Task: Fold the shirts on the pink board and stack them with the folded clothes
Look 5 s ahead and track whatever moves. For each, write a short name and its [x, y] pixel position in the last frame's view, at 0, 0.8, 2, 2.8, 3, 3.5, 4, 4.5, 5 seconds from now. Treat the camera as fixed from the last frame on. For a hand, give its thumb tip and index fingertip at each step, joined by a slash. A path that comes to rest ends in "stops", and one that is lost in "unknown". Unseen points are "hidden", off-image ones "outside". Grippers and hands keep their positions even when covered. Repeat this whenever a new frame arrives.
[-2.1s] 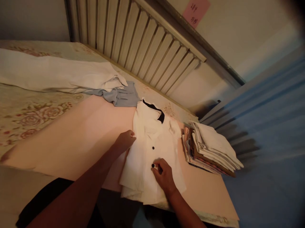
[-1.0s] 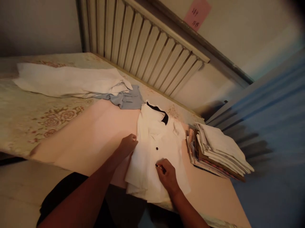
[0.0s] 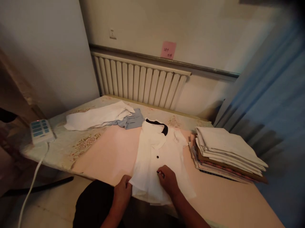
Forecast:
white shirt with black collar and buttons: [159, 161] [159, 162] [156, 164] [157, 164] [156, 163] [155, 162] [156, 160] [151, 159] [152, 161]
left hand: [130, 182]/[133, 182] [126, 190]/[130, 187] [124, 178]/[125, 173] [143, 166]/[142, 158] stops
right hand: [161, 174]/[158, 173] [161, 173]/[159, 173] [186, 176]/[184, 174] [186, 173]/[185, 173] [187, 162]/[187, 165] unknown

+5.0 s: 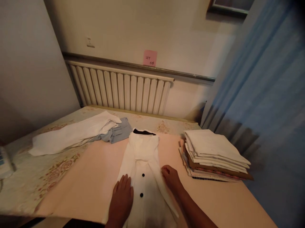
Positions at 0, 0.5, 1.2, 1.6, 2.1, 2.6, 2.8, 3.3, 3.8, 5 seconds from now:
right hand: [165, 170]/[162, 172] [167, 199]/[167, 197] [171, 216]/[170, 218] [170, 214]/[168, 220] [170, 215]/[169, 221] [171, 224]/[170, 223] outside/[168, 219] [166, 223]/[162, 224] [154, 225]/outside [146, 155]/[145, 154]

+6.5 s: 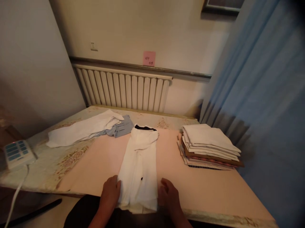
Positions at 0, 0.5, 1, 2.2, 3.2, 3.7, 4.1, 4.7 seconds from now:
white shirt with black collar and buttons: [141, 168] [140, 169] [145, 176] [144, 159] [144, 160] [143, 161] [142, 160] [138, 160]
left hand: [118, 180]/[119, 178] [116, 190]/[116, 189] unknown
right hand: [162, 186]/[159, 182] [157, 194]/[157, 193] [176, 193]/[173, 187] [161, 138]/[160, 137] [156, 133]/[153, 133] [150, 137]/[147, 138] [144, 136]/[141, 135] [136, 141]/[133, 142]

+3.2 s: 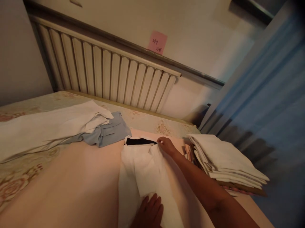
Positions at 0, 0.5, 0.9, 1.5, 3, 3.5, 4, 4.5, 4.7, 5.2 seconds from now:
white shirt with black collar and buttons: [144, 187] [144, 188] [143, 190] [140, 195] [143, 197] stops
left hand: [161, 224]/[163, 206] [161, 225]/[164, 206] outside/[164, 206] stops
right hand: [161, 143]/[157, 143] [153, 149]/[148, 149] [147, 147]/[142, 146] [137, 160]/[132, 160] [133, 180]/[130, 169] stops

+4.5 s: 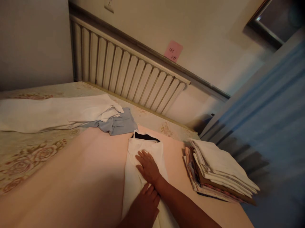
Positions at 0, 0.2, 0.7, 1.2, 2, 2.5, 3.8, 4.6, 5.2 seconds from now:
white shirt with black collar and buttons: [145, 180] [145, 180] [145, 180] [145, 181] [145, 181] [145, 181] [146, 184] [152, 202] [152, 204]
left hand: [162, 209]/[162, 195] [162, 209]/[162, 195] [162, 209]/[162, 196] [162, 209]/[162, 196] [162, 209]/[162, 196] [162, 209]/[162, 196] [161, 210]/[164, 195] [158, 219]/[166, 204] outside
right hand: [138, 166]/[136, 157] [138, 166]/[136, 156] [138, 166]/[136, 157] [138, 165]/[136, 157] [138, 165]/[136, 157] [138, 165]/[136, 156] [139, 166]/[138, 156] outside/[176, 216] outside

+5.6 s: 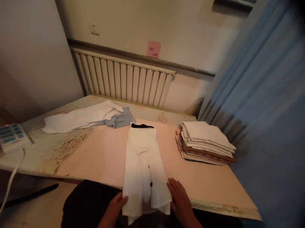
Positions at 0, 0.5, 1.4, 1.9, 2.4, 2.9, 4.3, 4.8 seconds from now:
white shirt with black collar and buttons: [144, 168] [143, 168] [143, 168] [144, 168] [144, 168] [144, 166] [145, 158] [145, 159]
left hand: [129, 195]/[129, 196] [130, 197]/[133, 194] [130, 198]/[133, 195] [125, 200]/[124, 192] [121, 203]/[130, 190] [123, 192]/[131, 188] [133, 166]/[136, 167] [131, 173]/[133, 172]
right hand: [175, 199]/[168, 184] [169, 197]/[165, 182] [169, 188]/[164, 185] [170, 183]/[165, 182] [170, 192]/[161, 184] [163, 181]/[158, 177] [159, 164]/[158, 168] [162, 172]/[160, 173]

